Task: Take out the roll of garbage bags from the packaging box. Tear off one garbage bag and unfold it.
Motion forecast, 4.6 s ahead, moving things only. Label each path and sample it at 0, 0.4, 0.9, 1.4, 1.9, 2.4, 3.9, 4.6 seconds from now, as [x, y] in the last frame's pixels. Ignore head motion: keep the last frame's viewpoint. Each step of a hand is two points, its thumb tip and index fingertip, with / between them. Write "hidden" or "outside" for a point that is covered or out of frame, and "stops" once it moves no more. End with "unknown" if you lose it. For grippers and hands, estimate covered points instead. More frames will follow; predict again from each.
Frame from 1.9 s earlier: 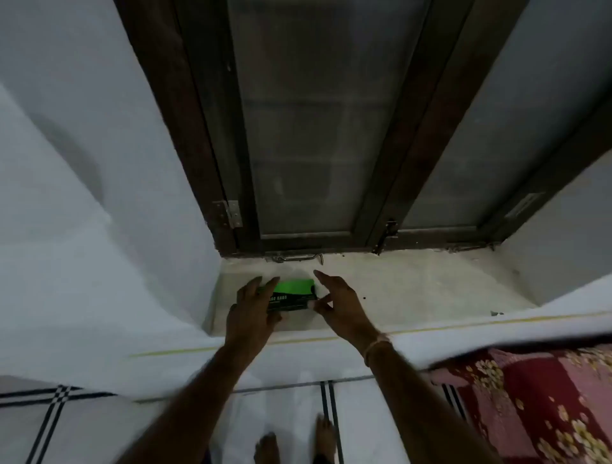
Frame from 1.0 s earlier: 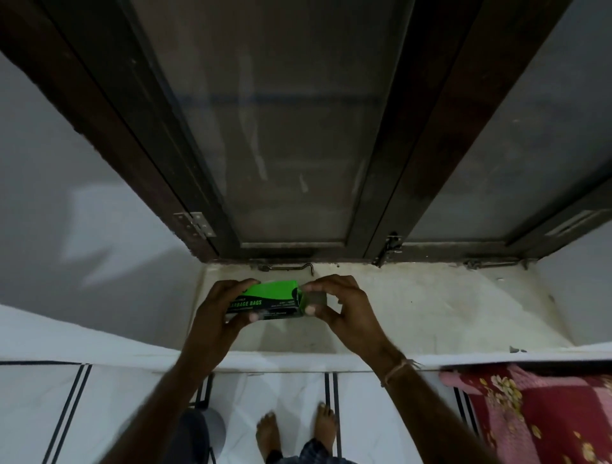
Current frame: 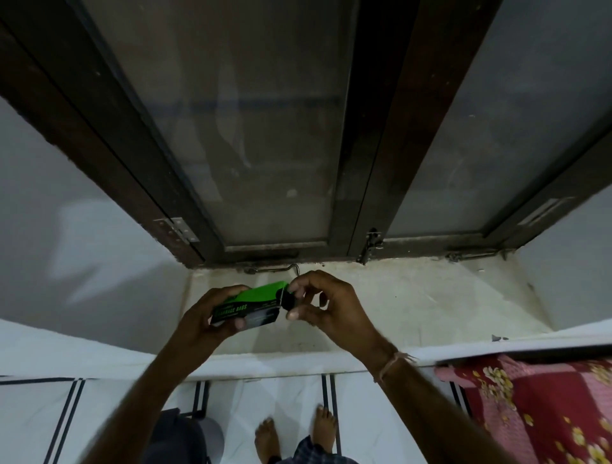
green and black garbage bag box: [249, 306] [244, 309] [244, 300] [237, 293] [227, 298] [253, 309] [248, 312] [248, 312]
roll of black garbage bags: hidden hidden hidden [289, 306] [300, 290] [318, 297] [196, 420] [207, 420]
left hand: [243, 322]/[247, 290] [239, 329]/[237, 297] [238, 317]/[241, 280] [228, 315]/[232, 273] [223, 320]/[217, 285] [244, 329]/[236, 289] [183, 387]/[227, 385] [195, 385]/[238, 377]
right hand: [287, 315]/[293, 290] [284, 317]/[283, 292] [287, 310]/[286, 308] [307, 287]/[299, 281] [327, 294]/[321, 287] [341, 301]/[336, 296] [246, 369]/[233, 384] [272, 363]/[253, 362]

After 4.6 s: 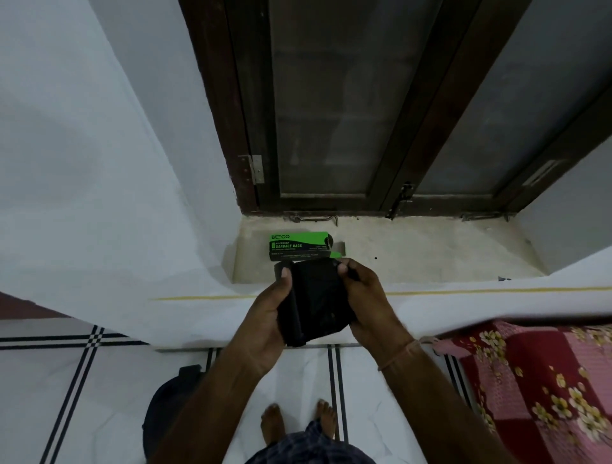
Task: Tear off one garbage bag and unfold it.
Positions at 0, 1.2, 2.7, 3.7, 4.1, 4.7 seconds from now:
roll of black garbage bags: [291, 304] [322, 313] [324, 315] [333, 321] [336, 323] [338, 320]
left hand: [287, 270]/[313, 274] [315, 277]/[340, 280] [313, 281]/[340, 285] [317, 286]/[343, 286] stops
right hand: [340, 265]/[324, 265] [345, 266]/[334, 282] [343, 274]/[336, 284] [354, 270]/[336, 281] [346, 280]/[344, 289] [353, 283]/[352, 292]

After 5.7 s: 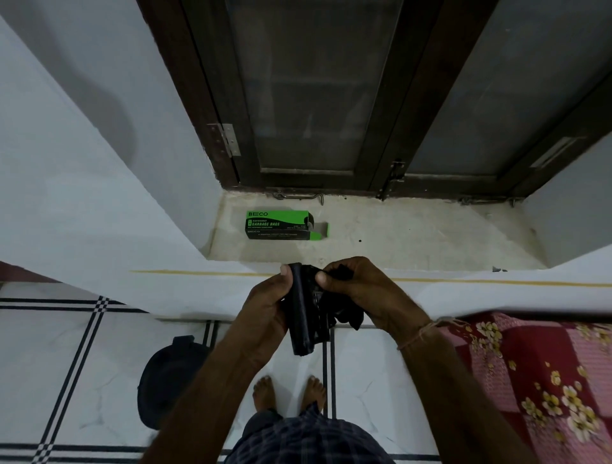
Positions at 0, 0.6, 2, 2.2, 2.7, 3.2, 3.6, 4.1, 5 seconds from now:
green and black garbage bag box: [278, 225] [278, 225] [278, 225] [278, 225] [278, 225] [283, 224] [280, 219] [286, 214] [294, 227]
roll of black garbage bags: [300, 309] [293, 307] [239, 277] [249, 274] [263, 254] [342, 235] [331, 233] [332, 218] hidden
single black garbage bag: hidden hidden [322, 307] [328, 317] [295, 308] [372, 278] [374, 258] [373, 249] [352, 244]
left hand: [285, 265]/[309, 273] [285, 262]/[318, 274] [222, 240]/[236, 245] [234, 241]/[244, 243] [247, 231]/[257, 234] [278, 246]/[272, 206] [269, 234]/[275, 205] [278, 227]/[280, 203] [288, 244]/[282, 216]
right hand: [315, 273]/[319, 287] [314, 269]/[299, 279] [315, 256]/[313, 279] [309, 258]/[303, 290] [284, 259]/[276, 255] [366, 238]/[356, 238] [350, 223]/[342, 237] [355, 215]/[348, 214] [335, 222]/[344, 215]

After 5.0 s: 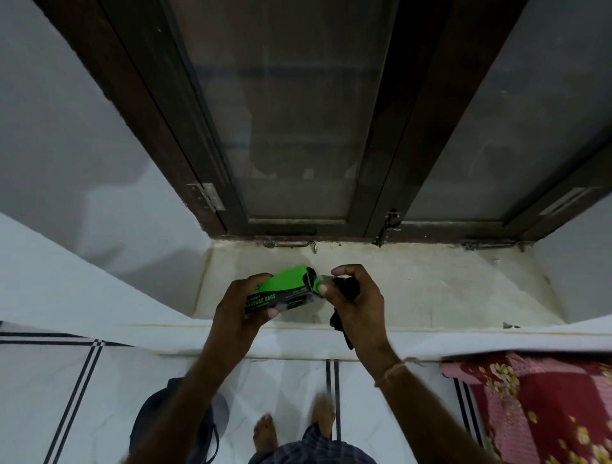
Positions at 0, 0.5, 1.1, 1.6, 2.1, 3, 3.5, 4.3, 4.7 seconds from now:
green and black garbage bag box: [279, 291] [274, 289] [274, 287] [272, 296] [269, 296] [263, 287] stops
single black garbage bag: [342, 310] [330, 328] [336, 319] [338, 322] [329, 331] [273, 367] outside outside outside
left hand: [273, 310]/[267, 276] [270, 307]/[262, 275] [266, 306]/[263, 273] [264, 312]/[264, 280] [263, 314]/[261, 282] [266, 337]/[275, 347] outside outside outside
right hand: [324, 285]/[334, 275] [314, 293]/[311, 273] [318, 282]/[315, 260] [313, 292]/[313, 287] [310, 300]/[307, 283] [283, 312]/[255, 326] outside outside outside

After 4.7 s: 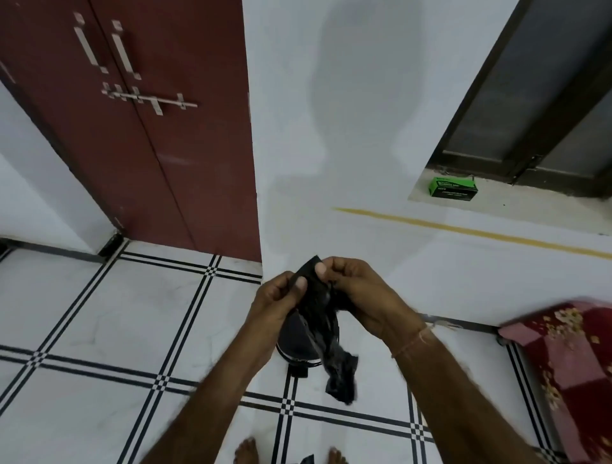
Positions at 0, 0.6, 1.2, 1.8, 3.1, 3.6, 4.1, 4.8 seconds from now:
single black garbage bag: [322, 328] [270, 329] [270, 300] [275, 335] [294, 283] [304, 282] [300, 290] [304, 296]
left hand: [308, 275]/[313, 276] [264, 267]/[254, 264] [262, 264]/[276, 269] [274, 277]/[277, 280] [286, 271]/[295, 267] [283, 272]/[293, 272] [269, 263]/[282, 265] [230, 273]/[247, 278]
right hand: [318, 266]/[310, 277] [293, 272]/[285, 280] [289, 266]/[280, 282] [300, 263]/[287, 280] [299, 271]/[297, 279] [331, 267]/[317, 270] [328, 277]/[313, 290] [375, 269]/[368, 263]

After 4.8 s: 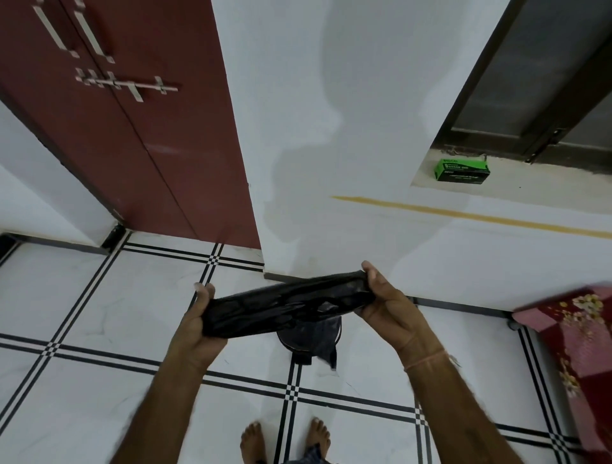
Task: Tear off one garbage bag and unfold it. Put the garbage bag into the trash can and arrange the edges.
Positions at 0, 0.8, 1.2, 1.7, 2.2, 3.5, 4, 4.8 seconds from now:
single black garbage bag: [288, 305] [300, 297] [303, 284] [280, 326] [293, 318] [304, 319] stops
left hand: [206, 282]/[226, 286] [254, 282]/[257, 313] [251, 265]/[260, 283] [240, 284]/[251, 300] [273, 313]/[276, 311] [274, 299]/[284, 307] [263, 305]/[270, 305] [296, 305]/[299, 299]
right hand: [367, 273]/[358, 267] [317, 319]/[320, 309] [308, 296]/[321, 270] [322, 291]/[306, 293] [332, 283]/[316, 275] [343, 316]/[343, 311] [346, 318]/[345, 317] [308, 310]/[309, 315]

